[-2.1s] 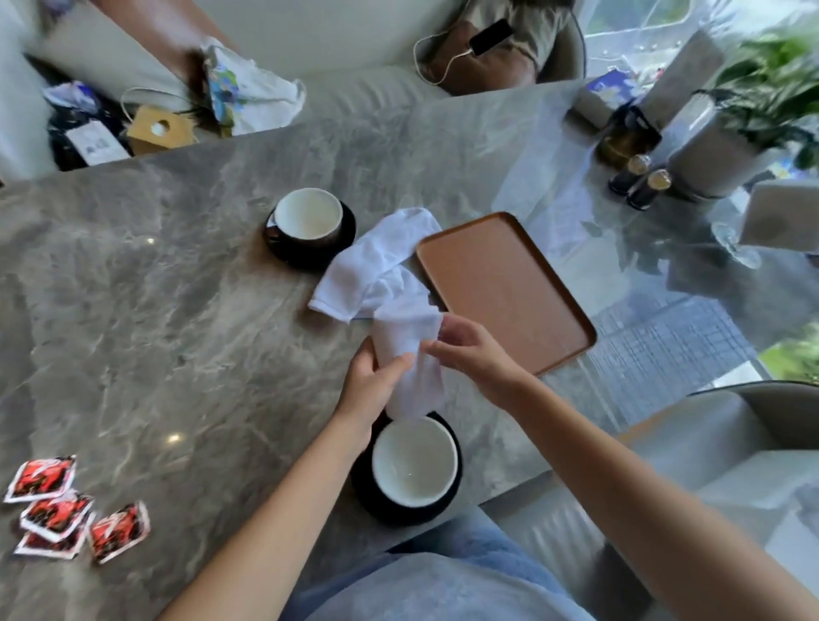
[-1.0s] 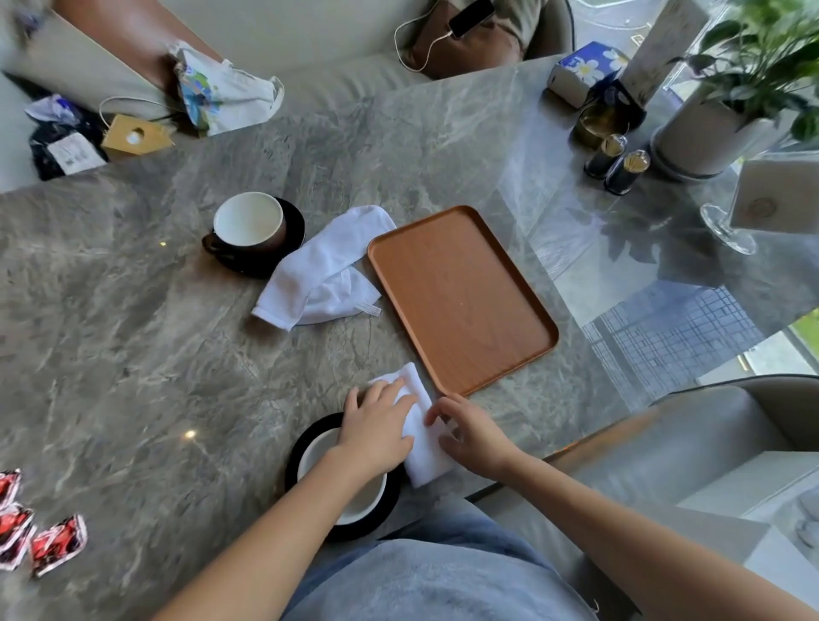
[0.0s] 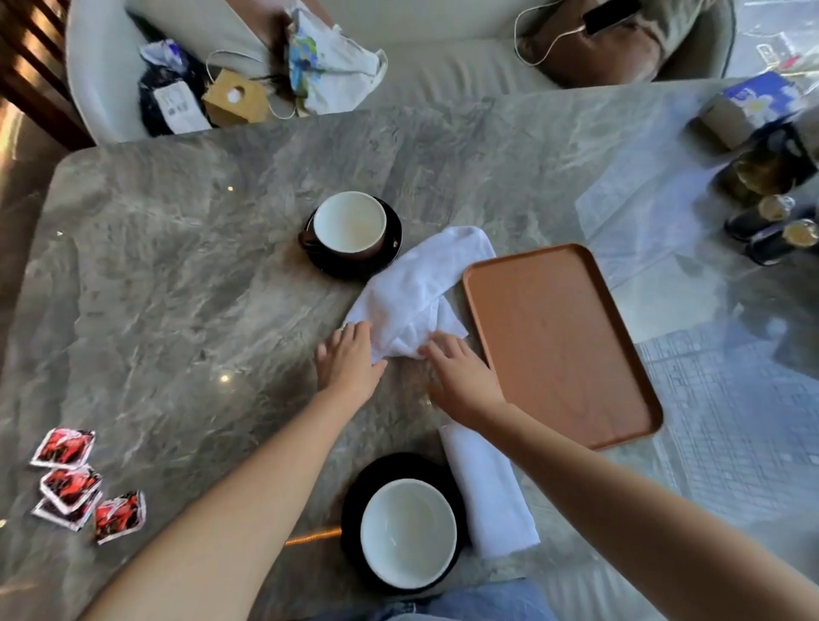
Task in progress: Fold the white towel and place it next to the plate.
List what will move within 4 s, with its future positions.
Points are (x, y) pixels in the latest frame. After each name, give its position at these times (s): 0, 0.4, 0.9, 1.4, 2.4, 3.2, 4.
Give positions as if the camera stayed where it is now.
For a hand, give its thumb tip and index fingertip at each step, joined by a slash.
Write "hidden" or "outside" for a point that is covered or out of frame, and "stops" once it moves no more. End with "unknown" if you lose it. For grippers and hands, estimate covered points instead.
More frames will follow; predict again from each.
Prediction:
white towel with a tag: (413, 292) (393, 324) (264, 371) (231, 368) (198, 380) (279, 434) (265, 410)
left hand: (381, 356)/(367, 326) (341, 390)/(328, 376) (129, 439)/(142, 404) (96, 457)/(100, 408) (55, 434)/(64, 442) (169, 443)/(165, 459) (246, 497)/(240, 443)
right hand: (436, 380)/(424, 351) (433, 370)/(424, 363) (349, 329)/(334, 316) (300, 291)/(282, 294) (308, 307)/(304, 327) (351, 348)/(348, 357) (348, 410)/(331, 395)

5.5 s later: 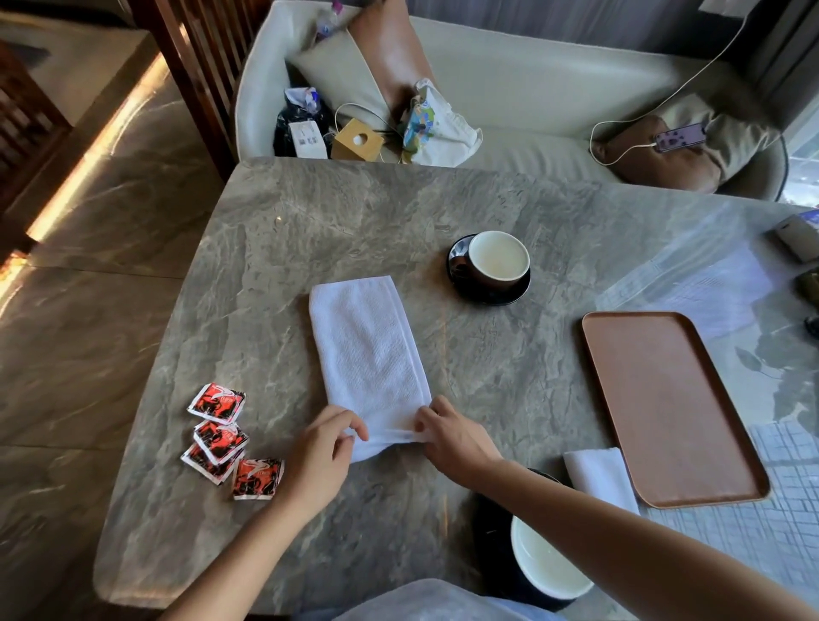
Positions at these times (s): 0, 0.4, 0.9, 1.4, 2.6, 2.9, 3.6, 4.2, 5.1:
white towel with a tag: (370, 362) (369, 366) (370, 364) (381, 437) (379, 446) (375, 453) (374, 455) (371, 443) (376, 420)
left hand: (342, 439)/(361, 445) (341, 451)/(363, 451) (334, 450)/(341, 441) (331, 436)/(330, 454) (374, 484)/(362, 433) (361, 458)/(343, 422) (353, 456)/(333, 419) (354, 453)/(331, 417) (361, 492)/(350, 462)
right hand: (424, 441)/(420, 425) (422, 419)/(418, 413) (428, 416)/(421, 414) (434, 425)/(444, 433) (368, 471)/(358, 420) (380, 445)/(384, 406) (386, 442)/(388, 403) (379, 428)/(376, 386) (426, 433)/(418, 424)

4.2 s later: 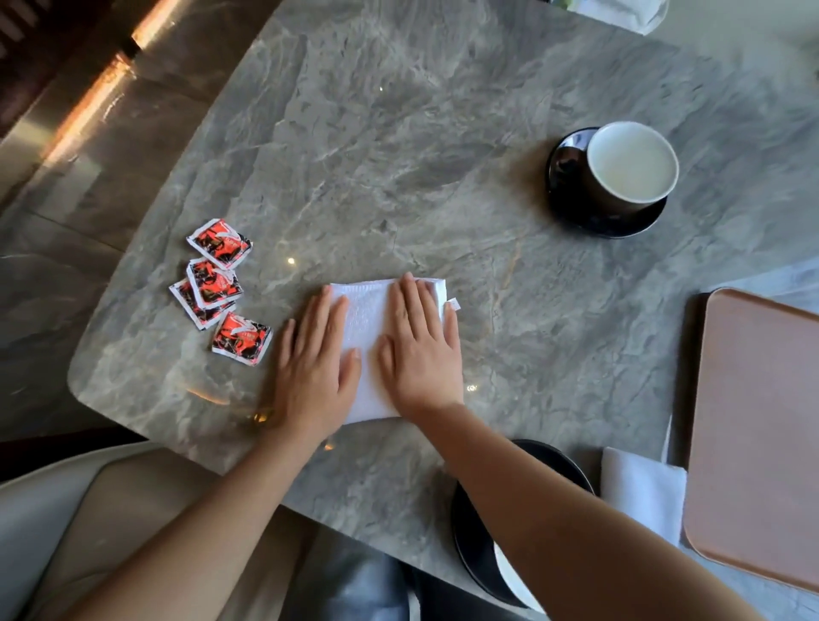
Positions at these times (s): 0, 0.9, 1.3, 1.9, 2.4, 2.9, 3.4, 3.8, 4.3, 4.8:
white towel with a tag: (375, 347) (387, 323) (412, 311) (434, 325) (429, 324) (429, 321) (426, 323) (428, 320) (437, 319) (573, 328)
left hand: (351, 350)/(339, 301) (347, 394)/(344, 358) (387, 357)/(381, 364) (408, 365)/(423, 373) (406, 364)/(387, 390) (431, 373)/(429, 326) (471, 418)/(449, 344) (474, 421)/(455, 341) (418, 305)/(410, 277) (555, 311)/(554, 282)
right hand: (389, 334)/(401, 285) (441, 359)/(436, 345) (477, 273)/(474, 254) (426, 255)/(428, 245) (413, 254)/(415, 246) (414, 252)/(413, 246) (394, 259)/(386, 227) (388, 259)/(384, 221) (498, 308)/(502, 286) (591, 351)/(614, 316)

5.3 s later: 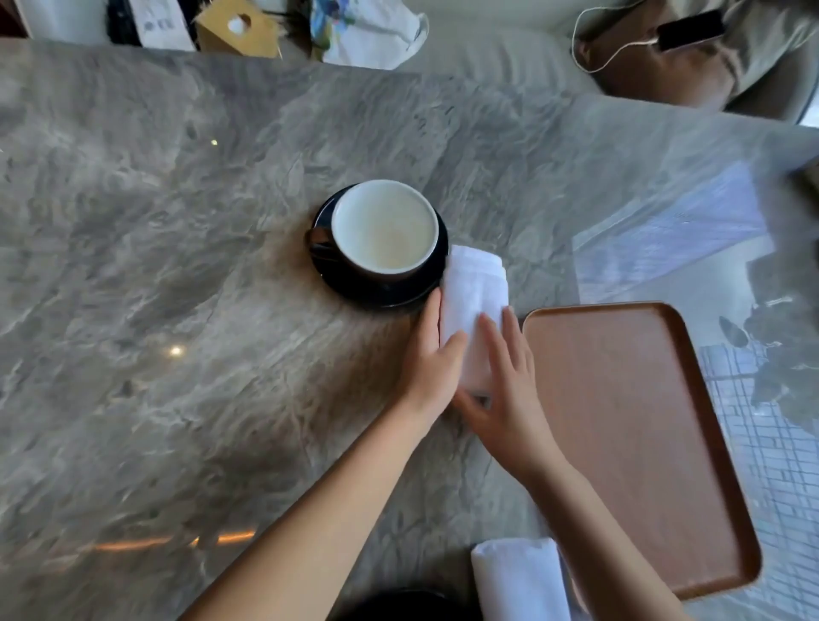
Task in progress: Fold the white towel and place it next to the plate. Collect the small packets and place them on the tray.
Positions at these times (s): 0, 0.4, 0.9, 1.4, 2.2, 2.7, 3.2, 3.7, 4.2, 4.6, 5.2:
white towel with a tag: (475, 315) (484, 264) (481, 256) (482, 271) stops
left hand: (460, 336)/(440, 286) (485, 298)/(451, 256) (479, 319)/(445, 272) (380, 430)/(323, 353) outside outside outside outside outside outside outside
right hand: (447, 384)/(483, 317) (464, 326)/(496, 266) (458, 322)/(491, 254) (384, 409)/(417, 323) outside outside outside outside outside outside outside

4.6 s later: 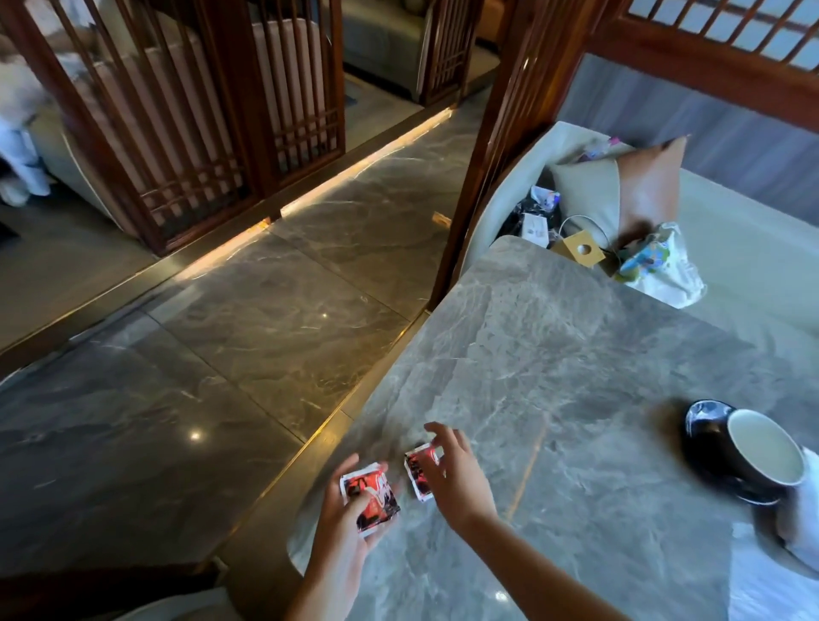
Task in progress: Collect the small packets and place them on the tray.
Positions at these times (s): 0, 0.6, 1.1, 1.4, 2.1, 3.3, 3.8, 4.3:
small red and black packet: (369, 495) (385, 506) hidden hidden hidden hidden hidden hidden
small red and black packet: (422, 470) (419, 476) (407, 514) (416, 524) (530, 558) outside outside outside
left hand: (374, 494)/(364, 456) (386, 479)/(399, 469) (415, 507)/(404, 467) (424, 512)/(409, 472) (539, 552)/(548, 530) outside outside outside
right hand: (422, 454)/(419, 428) (428, 469)/(429, 453) (405, 533)/(378, 448) (416, 539)/(379, 460) (544, 545)/(532, 507) outside outside outside

